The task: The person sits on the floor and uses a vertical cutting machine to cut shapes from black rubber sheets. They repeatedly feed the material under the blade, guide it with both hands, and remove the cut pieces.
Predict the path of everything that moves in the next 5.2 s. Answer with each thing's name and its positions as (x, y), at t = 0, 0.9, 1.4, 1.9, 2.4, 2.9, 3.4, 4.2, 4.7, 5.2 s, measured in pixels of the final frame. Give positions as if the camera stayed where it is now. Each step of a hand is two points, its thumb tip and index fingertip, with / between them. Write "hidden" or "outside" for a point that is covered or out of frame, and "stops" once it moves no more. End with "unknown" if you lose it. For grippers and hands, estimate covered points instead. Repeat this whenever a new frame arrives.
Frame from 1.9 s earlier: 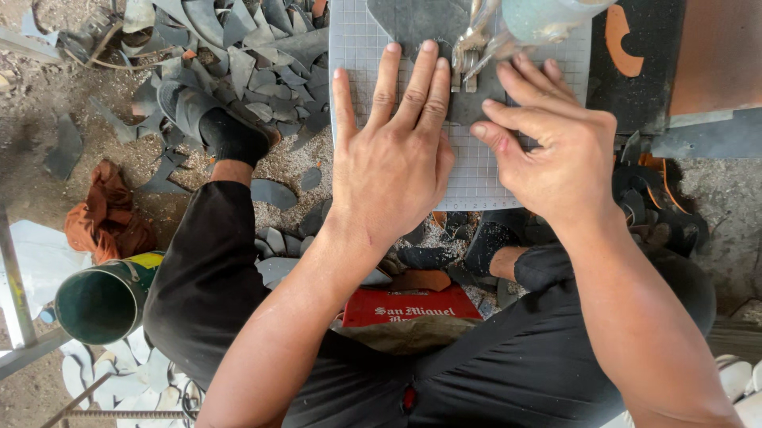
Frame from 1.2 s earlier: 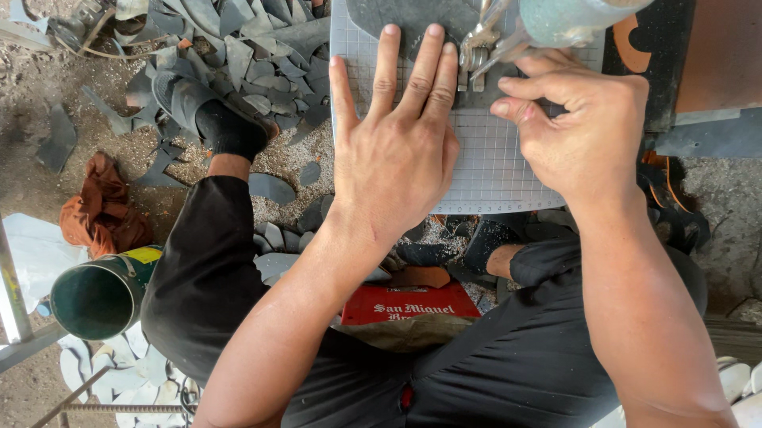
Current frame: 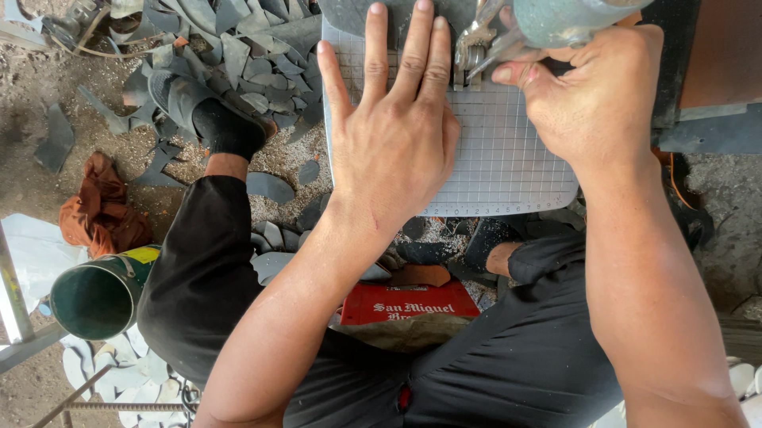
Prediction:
black rubber piece: (423, 18) (189, 100) hidden hidden hidden hidden hidden hidden hidden hidden
black rubber piece: hidden hidden hidden (405, 276) (430, 136) (443, 104) (448, 97) (462, 93) (463, 89) (461, 85)
left hand: (430, 109)/(434, 25) (205, 91)/(153, 55) (363, 207)/(304, 175) (396, 265)/(392, 229) (414, 190)/(373, 114) (417, 147)/(403, 78) (416, 135)/(403, 68) (455, 138)/(408, 87) (472, 131)/(420, 96) (480, 111)/(426, 73)
right hand: (524, 60)/(509, 36) (635, 71)/(651, 64) unknown

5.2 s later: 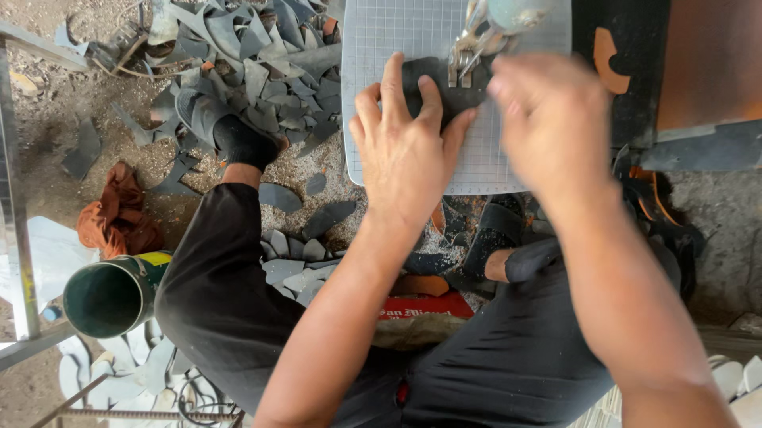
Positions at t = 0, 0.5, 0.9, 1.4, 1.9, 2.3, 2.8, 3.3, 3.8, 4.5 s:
black rubber piece: (455, 90) (456, 100) (460, 96) (456, 86) (446, 93) (446, 85) (442, 71) (437, 62) (433, 54) (423, 47)
left hand: (471, 112)/(425, 80) (436, 155)/(425, 106) (454, 149)/(435, 101) (480, 154)/(441, 100) (412, 165)/(409, 105) (433, 168)/(421, 111) (448, 169)/(433, 108) (451, 162)/(436, 106) (449, 146)/(432, 91) (445, 139)/(433, 86)
right hand: (494, 90)/(501, 62) (476, 107)/(490, 68) (479, 96)/(484, 64) (484, 75)/(474, 63) (430, 150)/(458, 124) (449, 147)/(468, 114) (465, 137)/(485, 107) (478, 116)/(506, 82) (494, 96)/(508, 85) (501, 77)/(493, 53)

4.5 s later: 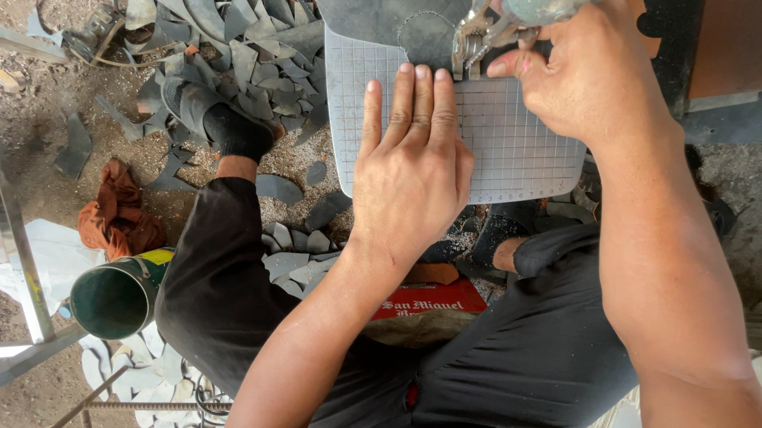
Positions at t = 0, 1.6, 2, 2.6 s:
black rubber piece: (423, 26) (450, 24) hidden hidden
left hand: (451, 135)/(435, 74) (375, 58)/(430, 2) unknown
right hand: (515, 57)/(506, 29) (606, 7)/(611, 16) (629, 17)/outside (725, 128)/(742, 86)

